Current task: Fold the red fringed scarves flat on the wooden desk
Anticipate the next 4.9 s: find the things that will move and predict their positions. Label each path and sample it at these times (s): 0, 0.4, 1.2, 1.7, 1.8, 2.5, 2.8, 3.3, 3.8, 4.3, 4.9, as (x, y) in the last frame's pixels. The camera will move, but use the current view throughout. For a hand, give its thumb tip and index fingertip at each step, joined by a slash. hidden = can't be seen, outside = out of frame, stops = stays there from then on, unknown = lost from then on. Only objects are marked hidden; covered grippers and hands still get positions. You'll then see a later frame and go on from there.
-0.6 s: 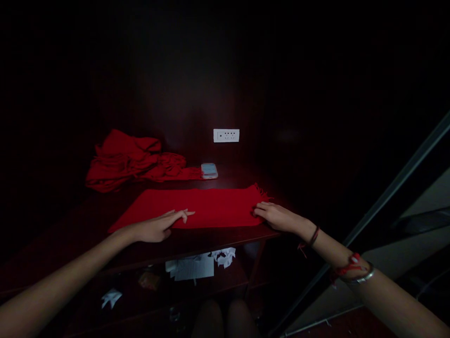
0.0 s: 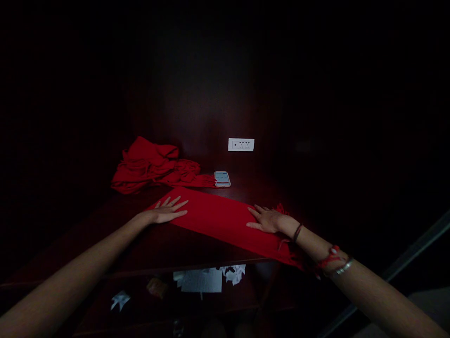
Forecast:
red fringed scarf: (214, 218) (216, 232) (243, 239) (213, 209) (212, 209) (207, 208) stops
left hand: (186, 211)/(186, 201) (215, 203)/(208, 195) (242, 246)/(235, 228) (204, 204)/(209, 197) (205, 205)/(209, 198) (190, 204)/(190, 197) (167, 206)/(166, 199) (194, 202)/(193, 195) (185, 195)/(183, 188) (166, 202)/(162, 197) (190, 220)/(189, 207)
right hand: (246, 225)/(248, 210) (235, 238)/(246, 235) (250, 199)/(249, 193) (251, 204)/(258, 208) (253, 205)/(260, 210) (211, 209)/(213, 199) (248, 205)/(251, 197) (206, 203)/(207, 196) (240, 191)/(240, 185) (254, 194)/(257, 189) (231, 213)/(231, 204)

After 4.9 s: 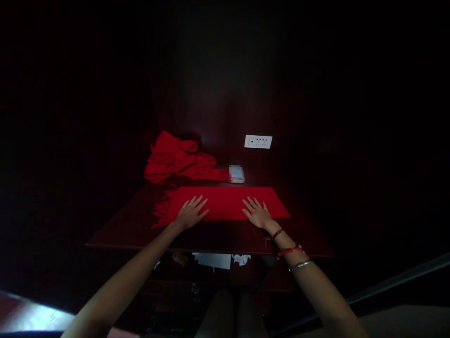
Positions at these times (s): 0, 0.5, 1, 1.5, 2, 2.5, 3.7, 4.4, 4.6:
right hand: (243, 209)/(244, 200) (275, 203)/(279, 200) stops

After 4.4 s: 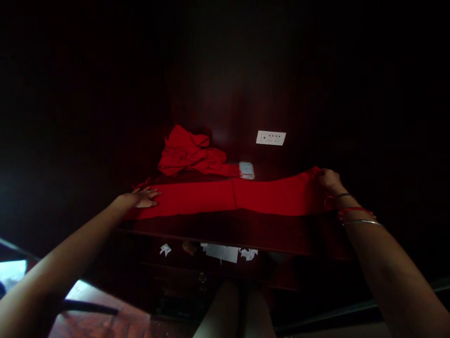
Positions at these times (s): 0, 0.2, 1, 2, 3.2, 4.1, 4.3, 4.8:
red fringed scarf: (233, 195) (239, 194) (228, 192) (227, 192) (226, 193) (227, 189) (223, 187) (228, 194)
right hand: (319, 176)/(317, 175) (328, 170)/(327, 169) (340, 135)/(338, 137) (255, 204)/(251, 201) unknown

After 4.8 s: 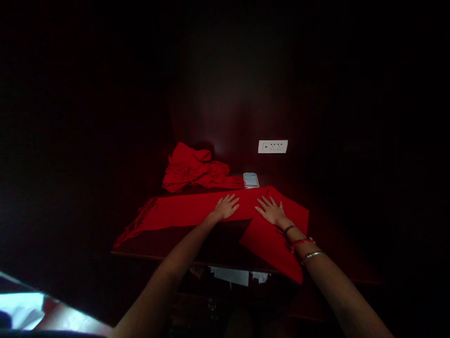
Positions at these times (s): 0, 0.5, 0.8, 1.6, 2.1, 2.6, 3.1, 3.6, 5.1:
left hand: (239, 205)/(239, 198) (171, 204)/(170, 201) (228, 205)/(224, 198) (266, 232)/(273, 223) (274, 207)/(276, 205) (281, 203)/(284, 198) (281, 212)/(286, 205) (270, 232)/(273, 216) (173, 203)/(171, 201)
right hand: (255, 206)/(257, 198) (265, 212)/(264, 203) (272, 206)/(273, 197) (277, 191)/(279, 185) (285, 212)/(287, 203) (297, 212)/(301, 206) (295, 225)/(295, 210) (277, 236)/(282, 220) (195, 213)/(199, 203)

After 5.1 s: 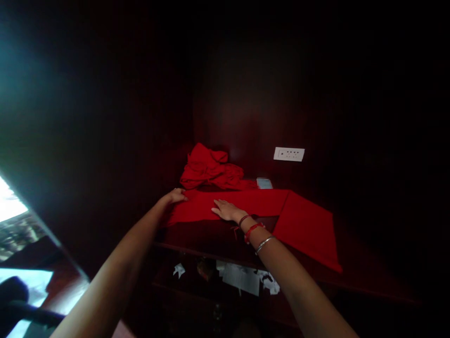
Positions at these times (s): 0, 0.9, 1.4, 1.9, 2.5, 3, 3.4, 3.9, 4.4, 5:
red fringed scarf: (250, 204) (273, 210) (269, 211) (271, 211) (270, 207) (266, 208) (264, 210) (266, 209) (269, 209) (270, 210)
left hand: (190, 198)/(189, 197) (261, 210)/(268, 206) (237, 210)/(239, 204) (234, 210)/(237, 204) (233, 211)/(237, 204) (234, 211)/(236, 204) (235, 210)/(238, 204) (239, 212)/(242, 203) (254, 215)/(259, 204) (269, 215)/(275, 207)
right hand: (212, 210)/(215, 201) (269, 197)/(263, 200) (267, 206)/(264, 201) (257, 226)/(253, 227) (261, 242)/(252, 241) (263, 208)/(268, 203) (259, 202)/(260, 201) (264, 204)/(263, 201) (289, 205)/(287, 204) (294, 215)/(285, 211)

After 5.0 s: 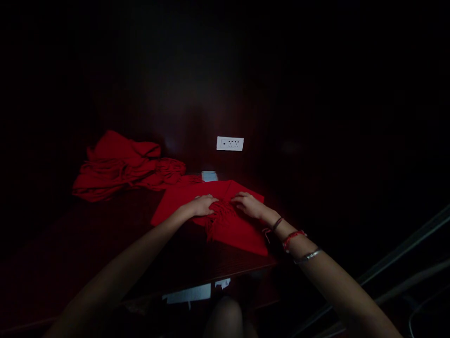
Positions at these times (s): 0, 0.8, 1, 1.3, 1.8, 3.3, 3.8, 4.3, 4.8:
left hand: (214, 211)/(220, 200) (196, 203)/(200, 201) (196, 203)/(200, 199) (188, 216)/(199, 194) (195, 188)/(201, 186) (195, 191)/(197, 181) (206, 187)/(208, 184) (205, 194)/(208, 191) (205, 194)/(209, 189)
right hand: (237, 206)/(230, 203) (230, 208)/(226, 210) (230, 212)/(226, 212) (234, 211)/(232, 214) (228, 207)/(226, 207) (203, 191)/(204, 186) (208, 188)/(206, 187) (217, 189)/(218, 183) (211, 197)/(217, 189)

